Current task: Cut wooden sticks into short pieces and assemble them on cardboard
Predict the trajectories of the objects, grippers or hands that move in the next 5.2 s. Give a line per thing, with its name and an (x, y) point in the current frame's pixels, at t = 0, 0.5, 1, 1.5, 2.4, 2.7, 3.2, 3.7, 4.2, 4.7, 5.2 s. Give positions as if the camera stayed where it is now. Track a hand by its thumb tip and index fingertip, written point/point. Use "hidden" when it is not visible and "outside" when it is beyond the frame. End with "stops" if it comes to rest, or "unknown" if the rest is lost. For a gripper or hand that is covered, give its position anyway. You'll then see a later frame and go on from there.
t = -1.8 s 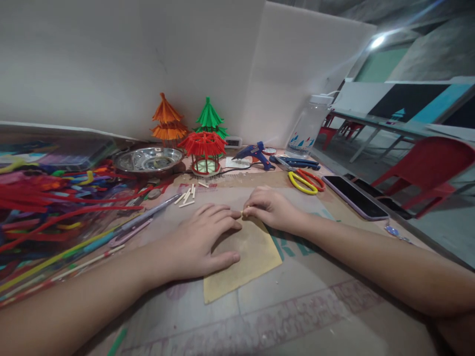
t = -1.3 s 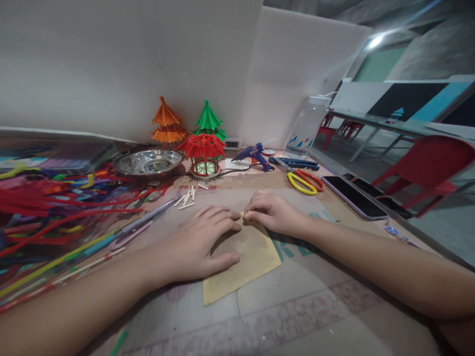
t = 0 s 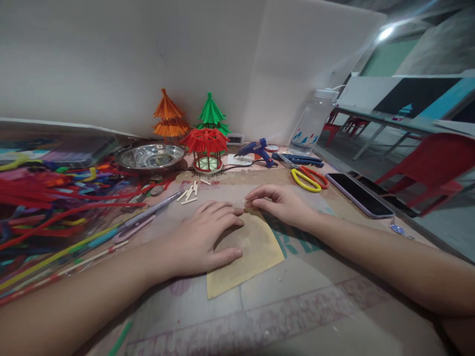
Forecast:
short wooden stick: (246, 205) (251, 211) (248, 216) hidden hidden (253, 208) (238, 219) (240, 219) (260, 182) stops
left hand: (243, 255)/(243, 228) (244, 254)/(244, 228) (243, 254)/(244, 228) (243, 255)/(244, 229) (242, 254)/(244, 228) (241, 253)/(244, 228) (238, 225)/(235, 226) (239, 221)/(237, 220) (213, 198)/(214, 198) (184, 192)/(185, 197) (215, 207)/(216, 212)
right hand: (252, 202)/(247, 202) (250, 208)/(254, 211) (247, 212)/(253, 217) (248, 212)/(254, 217) (249, 213)/(255, 217) (251, 203)/(254, 208) (242, 225)/(241, 225) (238, 228)/(238, 236) (264, 183)/(261, 185) (268, 177)/(263, 178) (260, 188)/(253, 183)

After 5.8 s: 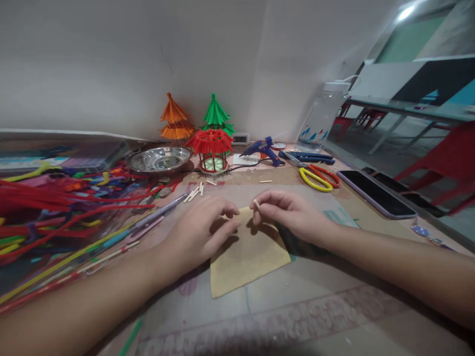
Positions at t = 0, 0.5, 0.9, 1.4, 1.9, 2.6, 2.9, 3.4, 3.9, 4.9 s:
short wooden stick: (256, 205) (250, 221) (248, 226) (250, 231) (258, 225) (262, 245) (261, 244) hidden hidden (257, 215)
left hand: (238, 222)/(235, 220) (247, 234)/(238, 226) (249, 239)/(240, 231) (247, 239)/(242, 240) (242, 255)/(249, 229) (246, 260)/(248, 228) stops
right hand: (255, 209)/(252, 210) (248, 220)/(249, 223) (247, 228)/(248, 228) (246, 237)/(246, 236) (255, 227)/(257, 229) (257, 234)/(259, 242) (257, 237)/(260, 245) (257, 239)/(260, 246) (256, 237)/(259, 243) (258, 216)/(262, 213)

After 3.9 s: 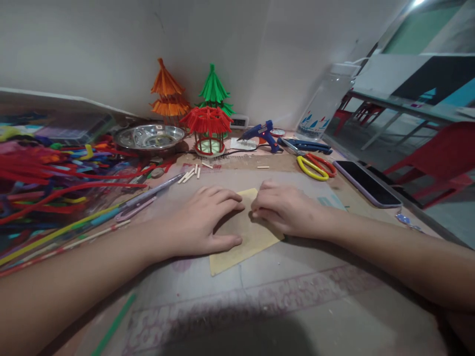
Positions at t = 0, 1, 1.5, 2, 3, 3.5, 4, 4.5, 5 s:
short wooden stick: hidden (255, 197) (253, 200) (245, 208) (246, 210) (247, 210) (255, 195) (249, 198) (247, 201)
left hand: (241, 242)/(244, 211) (241, 242)/(245, 211) (242, 234)/(245, 215) (240, 210)/(238, 207) (243, 217)/(242, 221) (245, 220)/(243, 224) (241, 226)/(244, 212) (242, 228)/(247, 211) (240, 230)/(246, 213)
right hand: (253, 219)/(255, 226) (257, 198)/(261, 196) (257, 200)/(246, 197) (249, 208)/(246, 213) (246, 211)/(237, 206) (243, 211)/(236, 207) (253, 198)/(255, 199) (251, 198)/(251, 203) (250, 199)/(248, 203)

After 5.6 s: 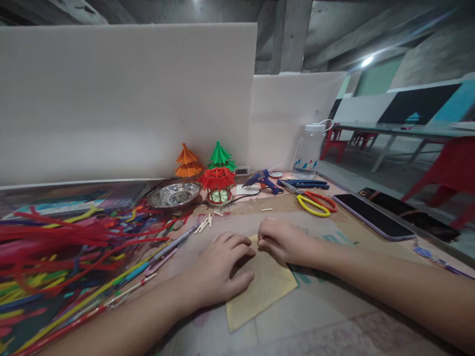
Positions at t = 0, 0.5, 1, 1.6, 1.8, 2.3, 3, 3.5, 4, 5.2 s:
short wooden stick: (260, 239) (257, 234) (256, 243) (255, 244) (262, 246) (258, 237) (258, 245) (260, 240) (252, 243) (247, 251)
left hand: (250, 276)/(255, 258) (250, 276)/(255, 258) (251, 276)/(256, 257) (250, 276)/(256, 258) (250, 275)/(256, 259) (249, 275)/(255, 259) (249, 275)/(253, 259) (249, 274)/(254, 258) (249, 274)/(254, 258) (246, 251)/(244, 252)
right hand: (257, 242)/(260, 246) (257, 240)/(260, 244) (258, 242)/(260, 247) (257, 245)/(261, 249) (257, 246)/(261, 250) (256, 245)/(262, 247) (254, 245)/(259, 248) (255, 246)/(260, 248) (253, 246)/(257, 248) (246, 256)/(250, 251)

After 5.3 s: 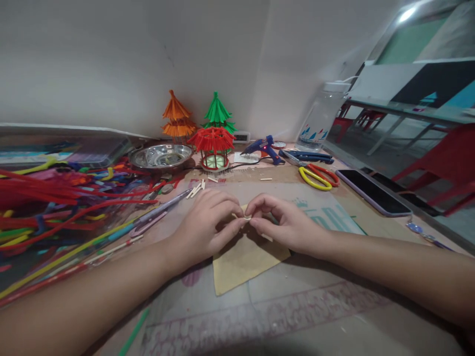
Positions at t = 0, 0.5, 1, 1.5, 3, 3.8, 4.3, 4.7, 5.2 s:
short wooden stick: (246, 219) (253, 213) (265, 179) stops
short wooden stick: hidden hidden hidden hidden (254, 212) (259, 219) (250, 226) (247, 216) (254, 208)
left hand: (244, 220)/(241, 221) (244, 223)/(244, 226) (216, 189)/(217, 191) (201, 189)/(210, 189) (250, 218)/(245, 217) (244, 238)/(244, 215) stops
right hand: (246, 224)/(248, 218) (248, 218)/(247, 218) (270, 180)/(265, 180) (267, 183)/(263, 182) (250, 213)/(249, 216) (256, 219)/(259, 225) (250, 222)/(250, 228) (250, 221)/(250, 226) (253, 206)/(255, 205)

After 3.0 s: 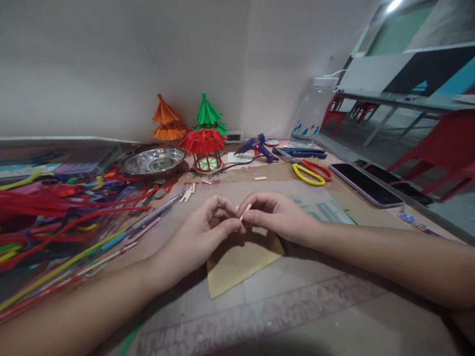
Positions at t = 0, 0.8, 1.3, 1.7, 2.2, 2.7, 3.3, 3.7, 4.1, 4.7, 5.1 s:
short wooden stick: (245, 213) (252, 218) (244, 226) (241, 216) (247, 208) (246, 204) (239, 222) (240, 220) (241, 222) (239, 217) (239, 221)
left hand: (241, 219)/(236, 218) (238, 239)/(238, 215) (238, 241)/(238, 219) (239, 241)/(238, 219) (240, 241)/(238, 218) (240, 240)/(238, 218) (239, 224)/(235, 225) (240, 224)/(237, 219) (235, 222)/(240, 217) stops
right hand: (240, 214)/(241, 217) (248, 219)/(253, 224) (244, 222)/(245, 228) (244, 221)/(245, 226) (245, 206)/(248, 205) (246, 201)/(243, 202) (240, 228)/(243, 226) (238, 233)/(242, 239) (235, 233)/(241, 237) (238, 220)/(241, 222) (241, 221)/(235, 221)

